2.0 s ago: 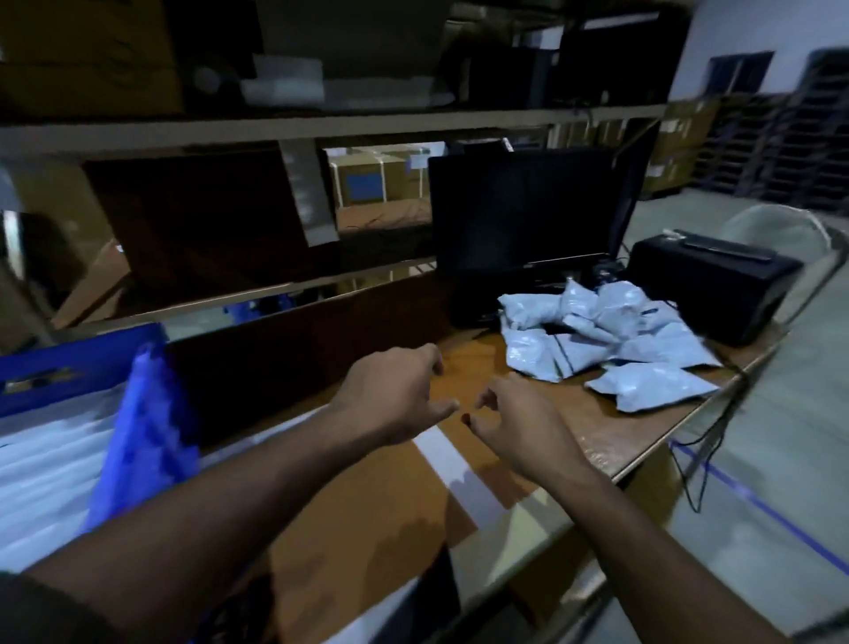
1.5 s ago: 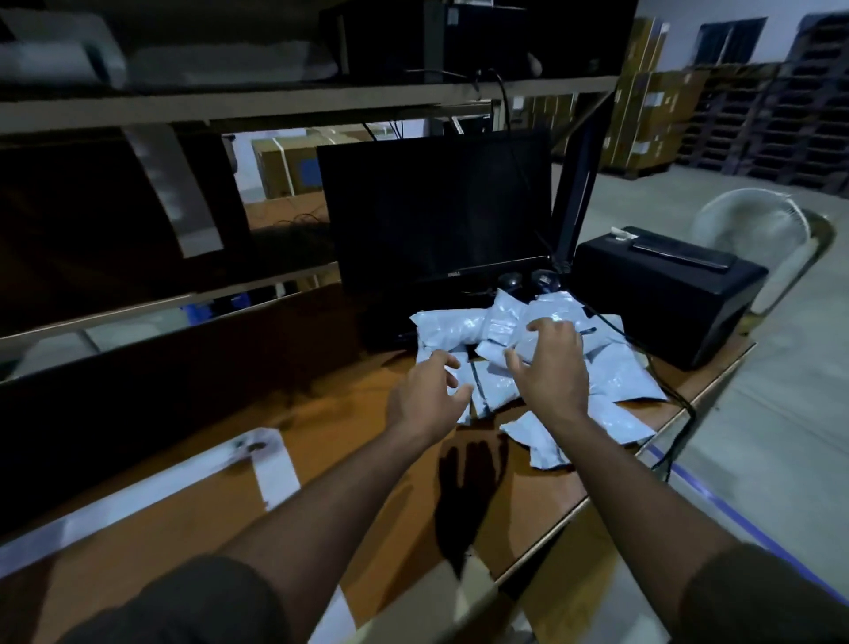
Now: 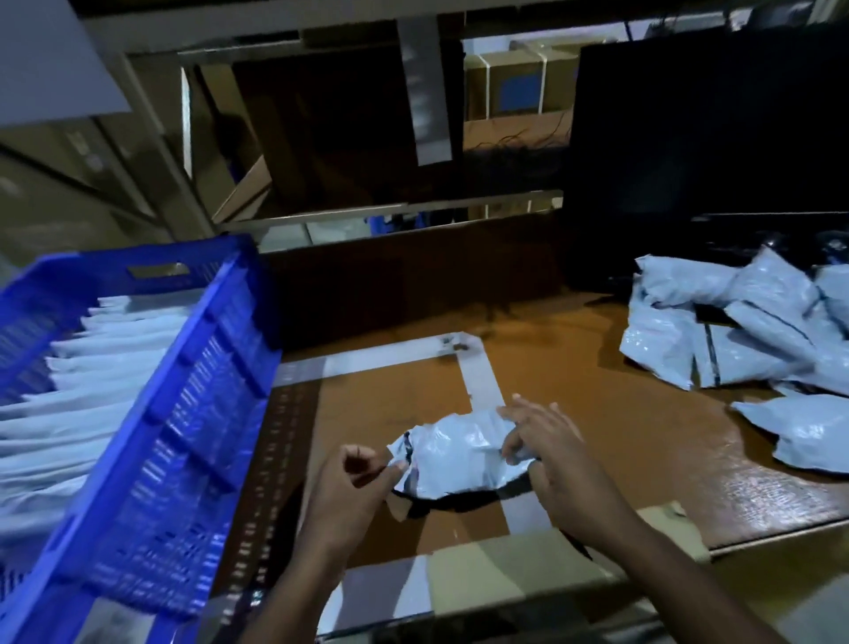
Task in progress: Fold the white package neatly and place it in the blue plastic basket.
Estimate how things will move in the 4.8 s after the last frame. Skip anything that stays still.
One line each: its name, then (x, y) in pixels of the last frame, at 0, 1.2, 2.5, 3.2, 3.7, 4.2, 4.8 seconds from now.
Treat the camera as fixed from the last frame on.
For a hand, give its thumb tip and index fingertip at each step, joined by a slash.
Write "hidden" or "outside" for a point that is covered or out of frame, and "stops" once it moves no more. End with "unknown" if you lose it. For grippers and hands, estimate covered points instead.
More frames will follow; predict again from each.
white plastic package: (458, 454) (454, 453) (461, 460) (465, 457) (465, 460) (460, 466) (462, 473)
left hand: (406, 462)/(377, 460) (441, 434)/(431, 394) (435, 463)/(410, 417) (451, 487)/(440, 434) (451, 492)/(438, 438) (457, 516)/(450, 466) (437, 482)/(428, 433)
right hand: (547, 466)/(507, 459) (458, 438)/(460, 417) (491, 461)/(499, 407) (477, 475)/(478, 445) (477, 481)/(470, 426) (472, 503)/(459, 458) (491, 474)/(502, 434)

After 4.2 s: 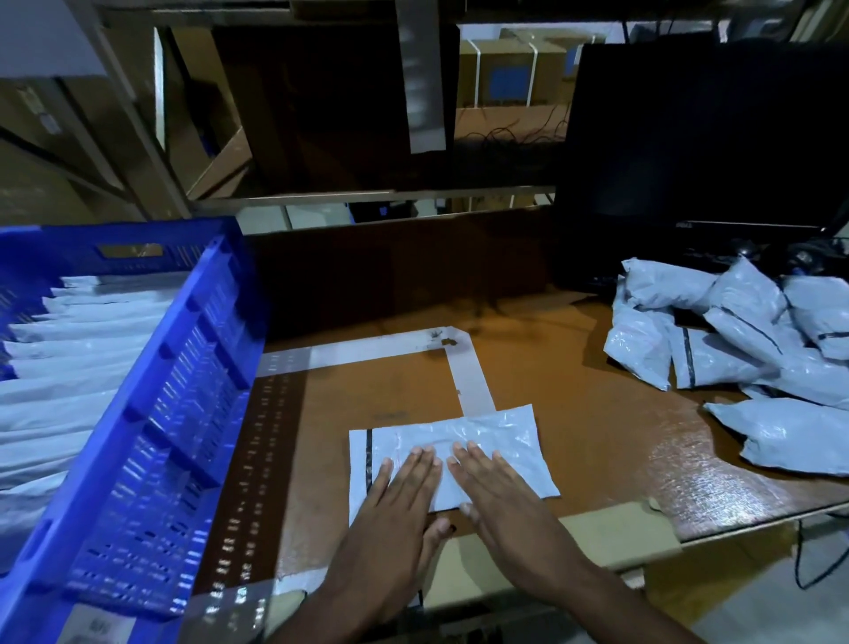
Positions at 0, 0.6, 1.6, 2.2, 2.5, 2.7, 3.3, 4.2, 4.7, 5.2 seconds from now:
white plastic package: (450, 462) (451, 468) (451, 466) (453, 472) (450, 471) (450, 474) (450, 475) (452, 472) (451, 472) (451, 482)
left hand: (446, 511)/(438, 461) (427, 478)/(417, 428) (430, 476)/(417, 426) (432, 486)/(418, 440) (434, 484)/(428, 414) (433, 487)/(428, 425) (430, 489)/(416, 418) (437, 483)/(431, 432) (437, 482)/(406, 420) (420, 472)/(380, 405)
right hand: (462, 498)/(448, 453) (480, 469)/(489, 429) (453, 475)/(446, 438) (451, 485)/(447, 450) (470, 459)/(478, 406) (483, 467)/(491, 415) (477, 463)/(488, 411) (456, 477)/(459, 428) (473, 476)/(490, 413) (493, 492)/(510, 423)

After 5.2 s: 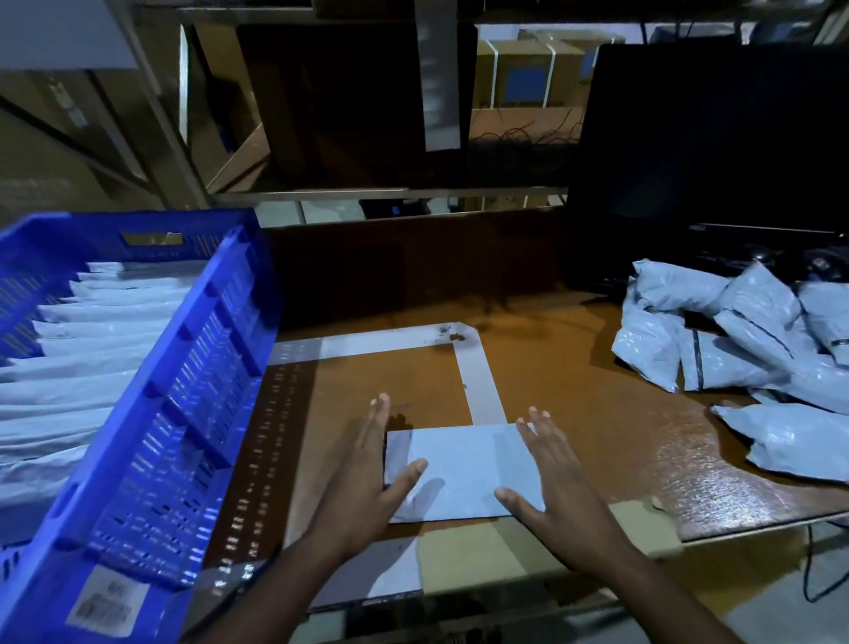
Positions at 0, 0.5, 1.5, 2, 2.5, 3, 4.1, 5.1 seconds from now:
white plastic package: (455, 473) (464, 459) (458, 454) (458, 457) (458, 459) (454, 455) stops
left hand: (425, 462)/(388, 395) (434, 522)/(422, 453) (439, 460)/(433, 409) (441, 461)/(434, 413) (443, 465)/(413, 409) (439, 460)/(408, 405) (441, 468)/(438, 422) (426, 458)/(403, 404)
right hand: (496, 484)/(515, 418) (537, 474)/(529, 459) (465, 457)/(470, 420) (462, 462)/(467, 422) (477, 460)/(502, 406) (496, 447)/(508, 400) (459, 464)/(456, 421) (479, 451)/(498, 401)

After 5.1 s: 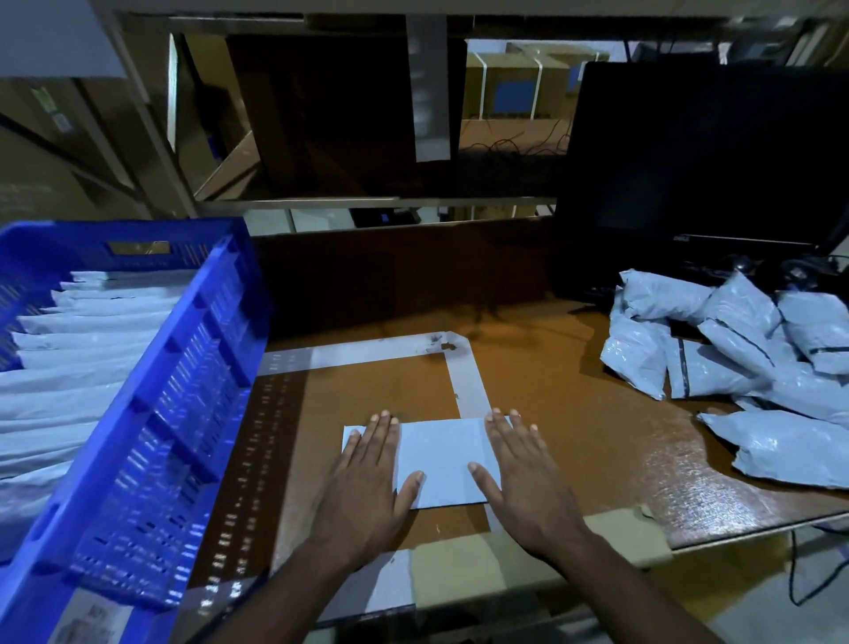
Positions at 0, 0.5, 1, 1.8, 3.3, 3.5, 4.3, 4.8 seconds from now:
white plastic package: (440, 463) (424, 458) (429, 477) (381, 442) outside outside (44, 487) (13, 510)
left hand: (418, 470)/(394, 415) (388, 458)/(360, 408) (398, 481)/(369, 419) (306, 424)/(303, 413) outside outside outside outside
right hand: (471, 461)/(489, 411) (478, 457)/(514, 411) (487, 450)/(508, 451) (487, 454)/(496, 431) (82, 453)/(87, 466) (16, 473)/(26, 464) (59, 534)/(106, 499) (70, 560)/(87, 513)

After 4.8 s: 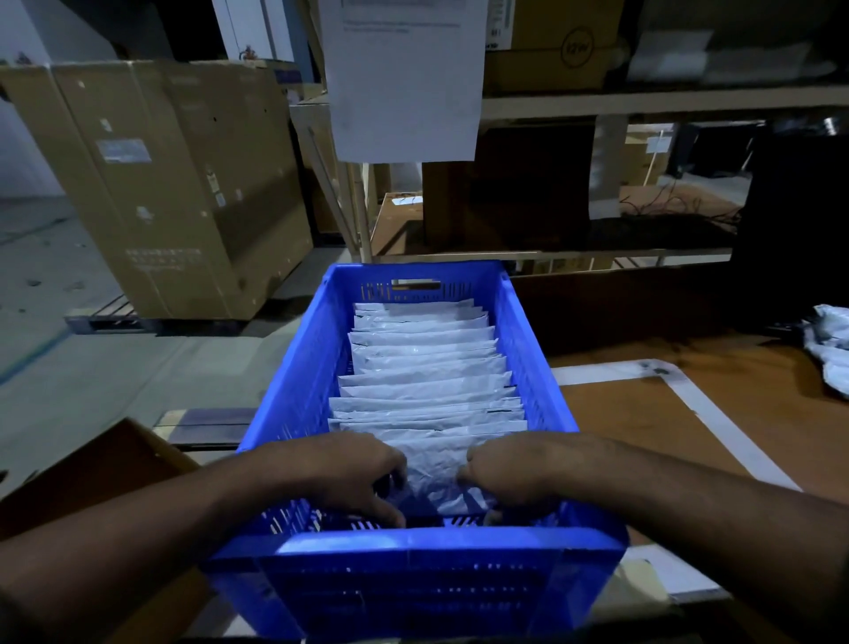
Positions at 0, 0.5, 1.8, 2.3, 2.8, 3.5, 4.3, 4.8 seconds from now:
white plastic package: (431, 471) (430, 478) hidden hidden hidden (505, 455) stops
white plastic package: outside outside outside outside outside (749, 447) (727, 459) (740, 452)
left hand: (403, 521)/(401, 485) (407, 463)/(388, 441) outside outside (833, 330)/(785, 314) (678, 412)/(635, 393) (714, 456)/(678, 439) (731, 451)/(673, 415)
right hand: (490, 512)/(470, 481) (470, 467)/(463, 446) outside outside outside (778, 416)/(763, 396) (732, 453)/(706, 458) (761, 456)/(746, 416)

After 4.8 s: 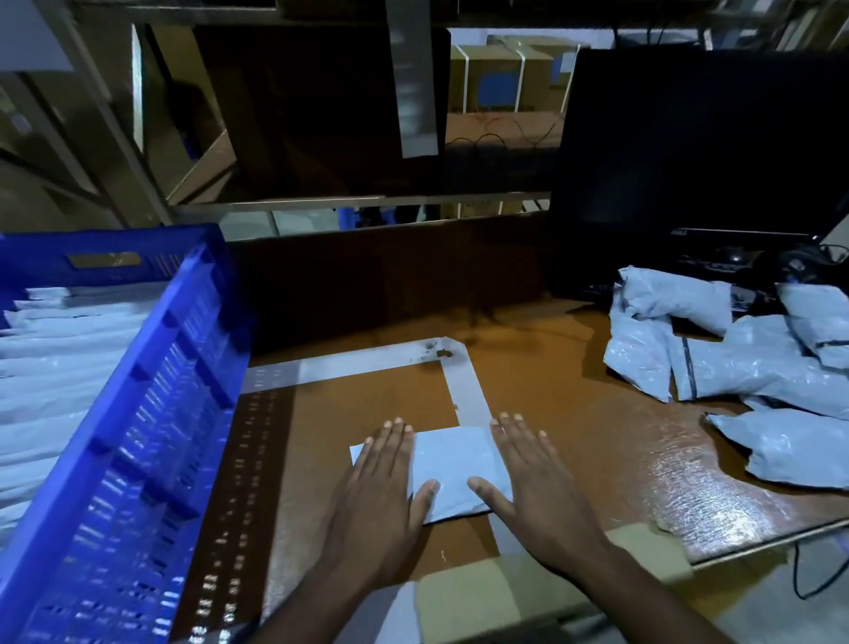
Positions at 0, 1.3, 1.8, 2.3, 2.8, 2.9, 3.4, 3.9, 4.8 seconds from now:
left hand: (430, 478)/(411, 420) (438, 519)/(439, 472) (432, 487)/(414, 432) (420, 490)/(410, 432) (429, 512)/(425, 458) (434, 521)/(428, 463) (432, 490)/(422, 453) (428, 487)/(395, 423) (421, 488)/(414, 440)
right hand: (474, 475)/(492, 415) (455, 510)/(452, 470) (482, 471)/(487, 420) (464, 475)/(459, 421) (458, 489)/(447, 461) (459, 501)/(447, 468) (471, 468)/(464, 433) (481, 472)/(495, 419) (454, 482)/(455, 458)

